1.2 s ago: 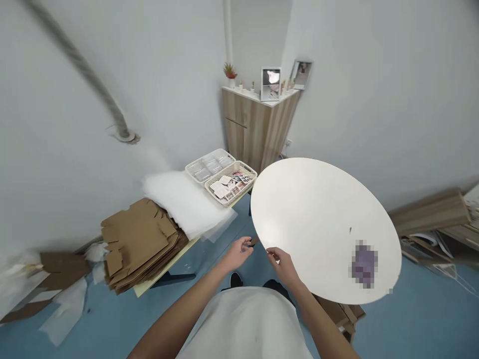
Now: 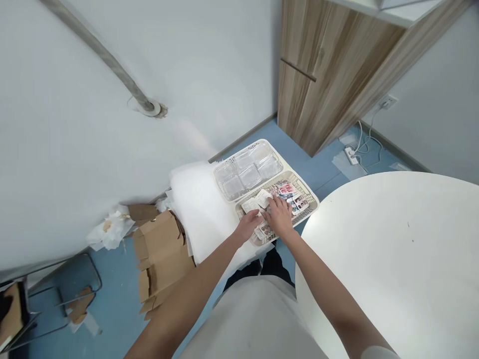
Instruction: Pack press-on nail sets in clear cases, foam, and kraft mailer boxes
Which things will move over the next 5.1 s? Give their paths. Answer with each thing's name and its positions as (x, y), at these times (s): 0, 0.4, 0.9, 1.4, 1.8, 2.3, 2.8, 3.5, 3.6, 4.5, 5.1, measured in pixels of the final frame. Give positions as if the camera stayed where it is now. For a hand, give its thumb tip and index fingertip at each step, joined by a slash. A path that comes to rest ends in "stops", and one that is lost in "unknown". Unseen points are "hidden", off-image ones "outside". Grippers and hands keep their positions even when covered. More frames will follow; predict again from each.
white card of pink press-on nails: (263, 198) (262, 199) (263, 206) (258, 236) (286, 286) outside outside (347, 321) (338, 309) (315, 267) (318, 257)
left hand: (261, 216)/(260, 210) (255, 203)/(257, 202) (252, 211)/(257, 206) (244, 238)/(251, 228) (284, 297)/(292, 282) (355, 354)/(349, 339) outside/(372, 329) (331, 322)/(353, 305) (323, 311)/(342, 293) (300, 271)/(310, 258) (301, 272)/(307, 260)
right hand: (266, 212)/(267, 199) (266, 207)/(267, 194) (268, 211)/(272, 204) (260, 242)/(266, 233) (283, 295)/(287, 284) outside outside (337, 334)/(365, 318) (330, 321)/(355, 306) (308, 279)/(325, 268) (304, 275)/(308, 266)

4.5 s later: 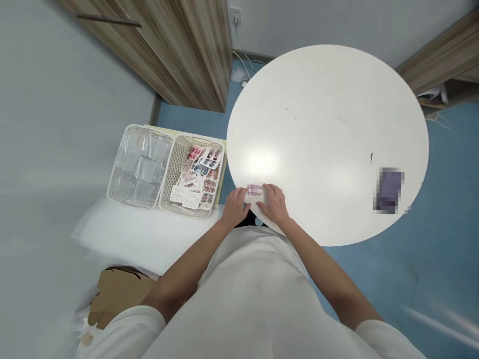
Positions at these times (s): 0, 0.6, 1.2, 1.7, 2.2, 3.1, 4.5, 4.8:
white card of pink press-on nails: (255, 191) (252, 184) (247, 171) stops
left hand: (249, 203)/(249, 189) (249, 203)/(249, 192) (244, 192)/(243, 178) (244, 192)/(243, 178) (247, 196)/(245, 181) (244, 251)/(240, 235) (162, 224)/(159, 214) (150, 212)/(145, 201)
right hand: (258, 203)/(263, 186) (254, 204)/(254, 195) (249, 192)/(247, 181) (249, 192)/(248, 180) (256, 204)/(253, 189) (267, 253)/(255, 246) (173, 217)/(163, 209) (151, 207)/(144, 194)

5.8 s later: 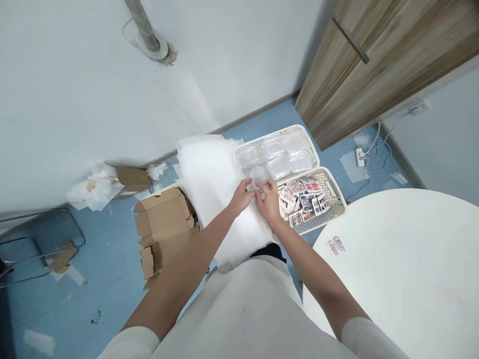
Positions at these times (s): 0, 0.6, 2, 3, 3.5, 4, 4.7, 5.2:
clear hinged plastic case: (257, 179) (268, 242) outside outside outside outside outside outside
left hand: (253, 193)/(251, 180) (254, 253)/(255, 230) outside outside outside outside outside outside
right hand: (257, 191)/(255, 184) (273, 269)/(276, 256) outside outside outside outside outside outside

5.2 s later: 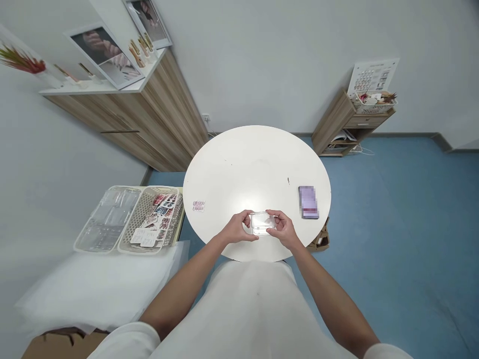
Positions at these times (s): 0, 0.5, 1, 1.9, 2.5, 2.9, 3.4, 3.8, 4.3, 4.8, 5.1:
clear hinged plastic case: (261, 222) (262, 219) (267, 219) (259, 221) (254, 218) (254, 212) (253, 209) stops
left hand: (256, 238)/(257, 216) (255, 228)/(255, 222) (259, 237)/(258, 232) (252, 237)/(250, 229) (246, 236)/(244, 226) (245, 230)/(248, 220) (247, 228)/(247, 216) (249, 229)/(245, 216) (235, 242)/(228, 233) (202, 258)/(201, 250) (184, 267)/(185, 258)
right hand: (267, 231)/(269, 214) (268, 229)/(269, 212) (275, 214)/(269, 217) (264, 240)/(266, 222) (259, 238)/(264, 223) (255, 231)/(261, 220) (254, 227)/(262, 217) (254, 227)/(264, 215) (255, 228)/(263, 215) (235, 241)/(239, 229) (214, 257)/(218, 246)

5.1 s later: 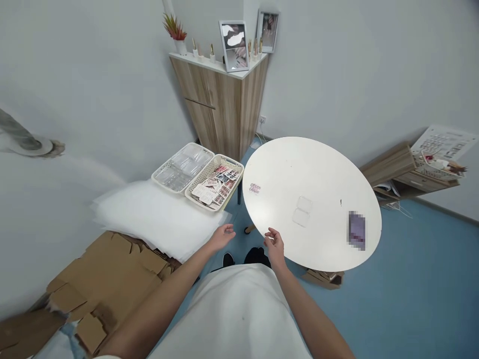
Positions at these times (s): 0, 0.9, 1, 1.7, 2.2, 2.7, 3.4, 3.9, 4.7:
white card of pink press-on nails: (254, 188) (254, 188) (254, 190) (254, 191) (251, 200) (269, 223) (301, 223) (301, 218) (301, 218)
left hand: (236, 234)/(233, 227) (247, 198)/(247, 186) (248, 196)/(249, 184) (250, 197)/(252, 185) (246, 208)/(246, 191) (261, 229)/(267, 211) (295, 230)/(299, 215) (294, 226)/(298, 213) (296, 223)/(290, 210)
right hand: (267, 237)/(268, 230) (257, 202)/(261, 192) (256, 199)/(259, 189) (257, 199)/(259, 190) (254, 211)/(258, 195) (270, 235)/(278, 217) (303, 234)/(307, 219) (302, 230)/(305, 216) (304, 227)/(309, 216)

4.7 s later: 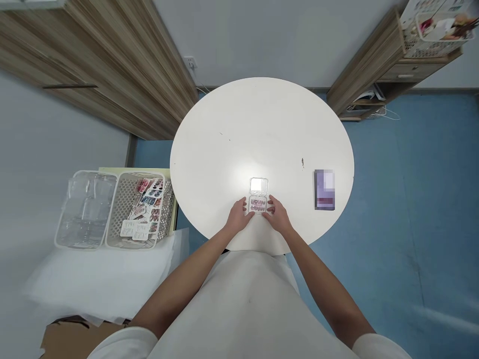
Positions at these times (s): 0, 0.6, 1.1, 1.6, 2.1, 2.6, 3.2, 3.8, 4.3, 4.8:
white card of pink press-on nails: (258, 204) (253, 214) (234, 244) (224, 255) (224, 260) (224, 261) (229, 256) (252, 243) (266, 241) (266, 228)
clear hinged plastic case: (258, 195) (254, 204) (235, 231) (226, 243) (226, 247) (224, 255) (229, 255) (252, 242) (266, 240) (266, 228)
left hand: (254, 213)/(246, 197) (247, 212)/(244, 209) (228, 235)/(229, 236) (212, 254)/(222, 239) (214, 262)/(223, 243) (213, 260)/(223, 244) (217, 258)/(228, 244) (247, 248)/(253, 238) (262, 249)/(266, 242) (258, 235)/(257, 221)
right hand: (264, 214)/(269, 195) (264, 218)/(260, 204) (246, 248)/(244, 227) (235, 252)/(237, 239) (240, 251)/(238, 242) (239, 254)/(239, 244) (247, 260)/(247, 239) (263, 248)/(259, 236) (274, 244)/(270, 236) (272, 234)/(271, 224)

